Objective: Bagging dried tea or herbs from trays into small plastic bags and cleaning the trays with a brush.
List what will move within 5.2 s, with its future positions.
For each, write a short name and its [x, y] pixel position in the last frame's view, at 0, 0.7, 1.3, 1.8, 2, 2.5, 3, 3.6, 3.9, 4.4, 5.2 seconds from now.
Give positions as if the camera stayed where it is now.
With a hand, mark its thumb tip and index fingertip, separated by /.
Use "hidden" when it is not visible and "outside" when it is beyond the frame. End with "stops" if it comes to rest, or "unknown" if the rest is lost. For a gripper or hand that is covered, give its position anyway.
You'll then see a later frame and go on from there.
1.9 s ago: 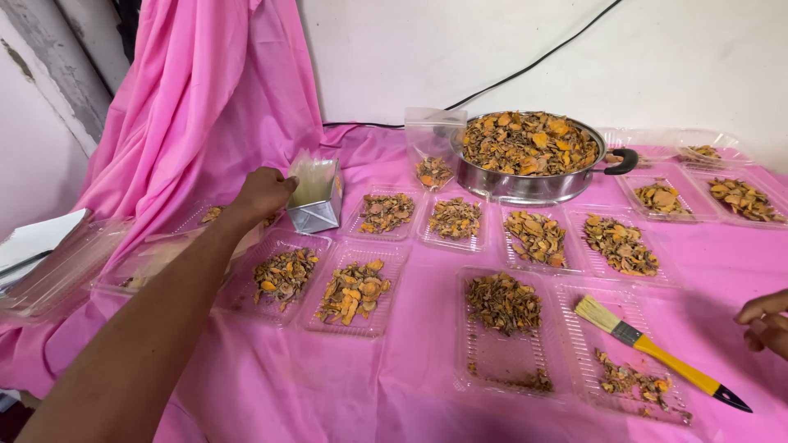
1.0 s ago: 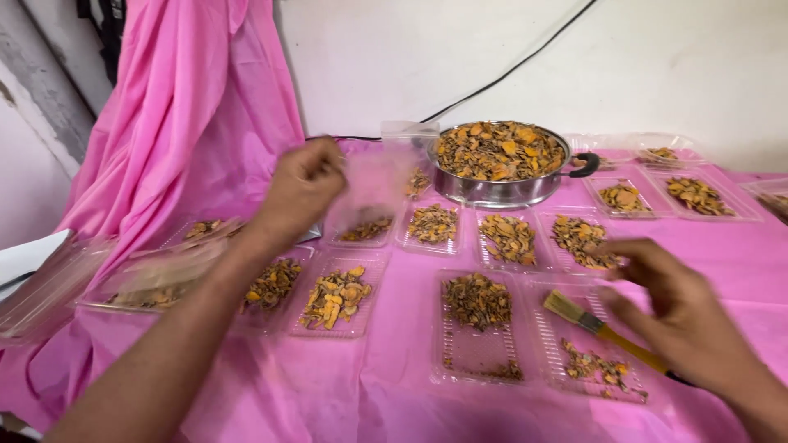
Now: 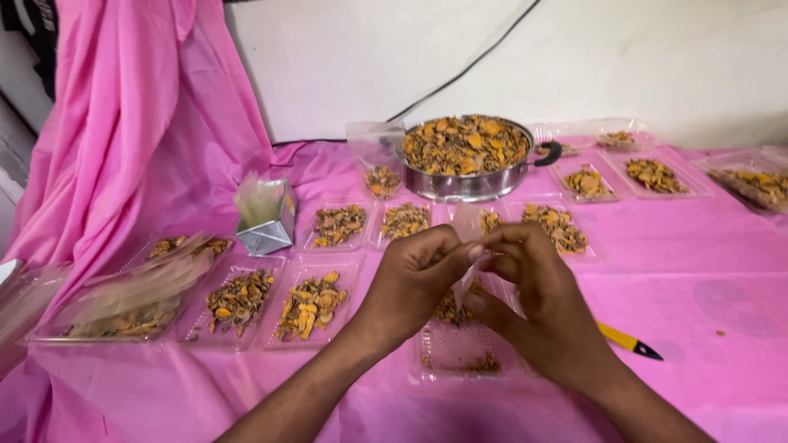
small clear zip bag: [468, 258] [459, 254] [446, 250] [485, 261] [483, 270] [463, 289] [477, 286] [485, 293] [486, 298] [481, 289] [428, 287]
left hand: [477, 248]/[446, 276] [468, 277]/[442, 294] [475, 278]/[454, 303] [412, 264]/[425, 269] [421, 278]/[424, 280] [396, 255]/[416, 267] [404, 289]/[423, 287] [415, 306]/[437, 286] [425, 308]/[430, 299] [412, 276]/[402, 301] [497, 375]/[477, 255]
right hand: [464, 296]/[483, 248] [501, 289]/[479, 286] [513, 290]/[488, 293] [540, 273]/[526, 249] [543, 283]/[531, 257] [515, 301]/[500, 272] [532, 299]/[516, 267] [544, 302]/[527, 272] [562, 322]/[529, 281] [524, 301]/[487, 271] [468, 303]/[437, 300]

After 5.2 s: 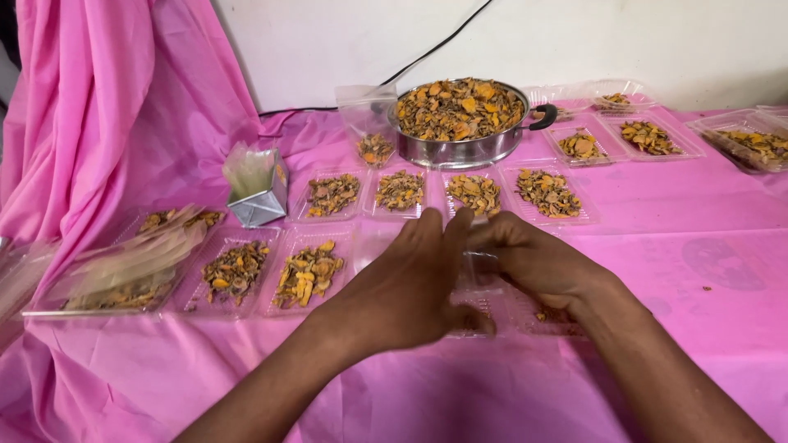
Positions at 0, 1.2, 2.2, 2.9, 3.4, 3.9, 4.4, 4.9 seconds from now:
small clear zip bag: [425, 252] [411, 259] [417, 255] [418, 251] [416, 250] [439, 234] [435, 234] [433, 247]
bunch of dried herb pieces: hidden [444, 251] [449, 254] [452, 260] [458, 258] [476, 261] stops
left hand: [495, 334]/[474, 218] [435, 284]/[401, 254] [438, 283]/[408, 255] [432, 285]/[405, 234] [430, 285]/[402, 235] [461, 266]/[424, 220] [452, 264]/[430, 224] [446, 272]/[430, 231]
right hand: [465, 268]/[433, 265] [452, 280]/[434, 242] [456, 278]/[457, 252] [456, 270]/[448, 253] [457, 247]/[443, 240] [446, 231]/[432, 222] [450, 228]/[439, 224] [431, 219]/[425, 216]

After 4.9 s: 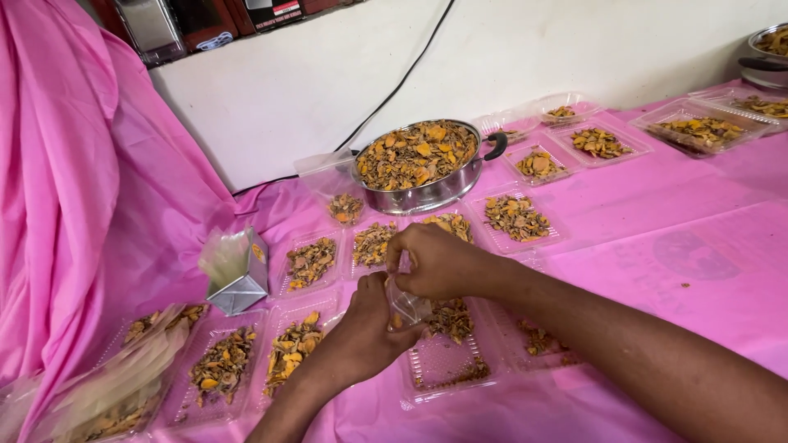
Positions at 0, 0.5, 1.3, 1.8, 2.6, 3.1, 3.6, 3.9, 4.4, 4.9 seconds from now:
small clear zip bag: [405, 305] [384, 303] [384, 323] [379, 326] [383, 327] [385, 315] [405, 306] [397, 299] [362, 305] [389, 334]
bunch of dried herb pieces: [448, 319] [448, 319] [413, 313] [409, 313] [415, 313] [434, 315] [442, 321] [442, 321] [442, 321] [435, 317]
left hand: [421, 329]/[400, 289] [412, 316]/[389, 287] [398, 358]/[374, 328] [395, 362]/[369, 326] [399, 362]/[371, 330] [406, 351]/[365, 304] [425, 329]/[389, 284] [422, 325]/[381, 283] [394, 318]/[352, 278] [414, 368]/[386, 335]
right hand: [397, 279]/[391, 277] [415, 252]/[405, 258] [418, 341]/[404, 306] [418, 343]/[397, 284] [426, 321]/[409, 314] [424, 306]/[414, 302] [412, 288]/[397, 286] [403, 281]/[375, 288] [446, 310]/[422, 298] [458, 338]/[442, 319]

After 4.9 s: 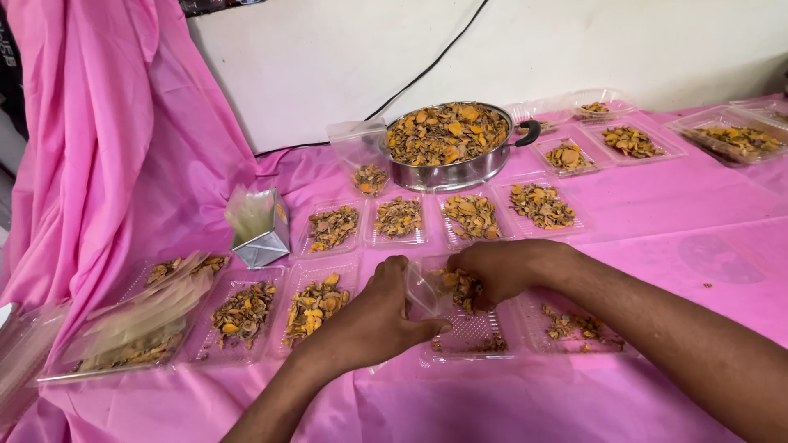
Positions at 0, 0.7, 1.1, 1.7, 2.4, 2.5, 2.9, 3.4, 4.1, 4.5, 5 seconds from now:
small clear zip bag: [422, 293] [405, 271] [421, 282] [422, 271] [402, 293] [404, 298] [407, 296] [405, 288] [402, 289] [407, 285] [417, 273]
bunch of dried herb pieces: [461, 287] [448, 291] [457, 290] [463, 289] [463, 289] [463, 289] [445, 283] [443, 287] [433, 296] [464, 288] [437, 262]
left hand: [445, 326]/[417, 294] [436, 300]/[384, 253] [446, 316]/[396, 276] [455, 298]/[408, 261] [430, 322]/[394, 279] [429, 328]/[397, 289] [423, 334]/[397, 293] [420, 318]/[391, 283] [420, 318]/[389, 289] [424, 319]/[389, 273] [444, 293]/[402, 261]
right hand: [480, 310]/[465, 290] [462, 302]/[450, 290] [458, 285]/[446, 278] [429, 260]/[419, 268] [478, 332]/[435, 261] [474, 335]/[435, 264] [450, 310]/[427, 259] [442, 307]/[432, 287] [442, 305]/[441, 313] [443, 274]/[427, 269] [412, 246]/[448, 269]

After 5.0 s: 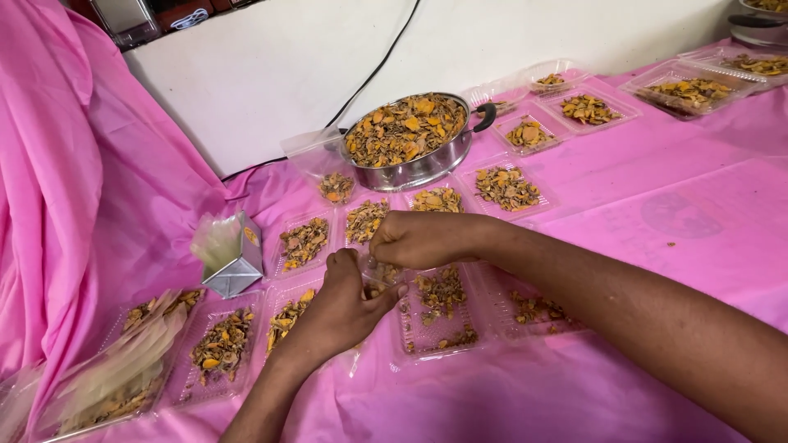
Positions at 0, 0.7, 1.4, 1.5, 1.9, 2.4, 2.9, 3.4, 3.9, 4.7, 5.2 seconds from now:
small clear zip bag: [379, 281] [331, 282] [387, 334] [387, 333] [387, 331] [386, 326] [380, 323] [379, 313] [379, 313] [380, 309] [368, 291]
bunch of dried herb pieces: [387, 271] [433, 294] [433, 296] [434, 297] [434, 296] [432, 296] [425, 292] [416, 291] [419, 292] [404, 293] [401, 299]
left hand: [407, 297]/[364, 270] [366, 284]/[322, 253] [403, 368]/[375, 333] [399, 366]/[372, 334] [396, 362]/[372, 332] [397, 356]/[375, 326] [396, 357]/[370, 324] [395, 343]/[373, 316] [393, 342]/[373, 314] [397, 336]/[385, 315] [377, 312]/[357, 299]
right hand: [365, 256]/[403, 275] [399, 235]/[374, 234] [462, 300]/[449, 288] [460, 292]/[450, 288] [454, 296]/[430, 268] [459, 281]/[453, 285] [456, 317]/[420, 266] [431, 294]/[411, 279] [440, 322]/[397, 270] [404, 316]/[408, 309] [422, 300]/[417, 313]

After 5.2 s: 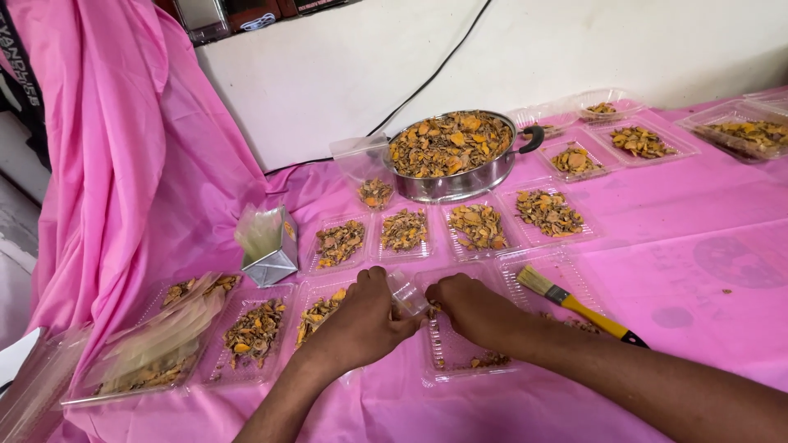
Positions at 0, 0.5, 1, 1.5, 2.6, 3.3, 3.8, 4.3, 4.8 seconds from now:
small clear zip bag: [405, 298] [420, 288] [433, 287] [408, 287] [418, 342] [410, 328] [404, 319] [390, 317] [393, 318]
bunch of dried herb pieces: [433, 310] [452, 264] [434, 270] [409, 287] [419, 346] [411, 334] [405, 325] [393, 323] [395, 324]
left hand: [413, 319]/[393, 305] [440, 319]/[400, 288] [457, 310]/[417, 269] [434, 304]/[395, 264] [429, 370]/[404, 335] [426, 363]/[393, 317] [414, 349]/[389, 321] [401, 344]/[376, 317] [404, 345]/[377, 317]
right hand: [455, 314]/[449, 326] [464, 274]/[436, 274] [434, 286]/[432, 279] [460, 273]/[448, 259] [461, 356]/[457, 365] [461, 336]/[455, 337] [427, 341]/[419, 308] [420, 322]/[421, 324] [419, 324]/[414, 314]

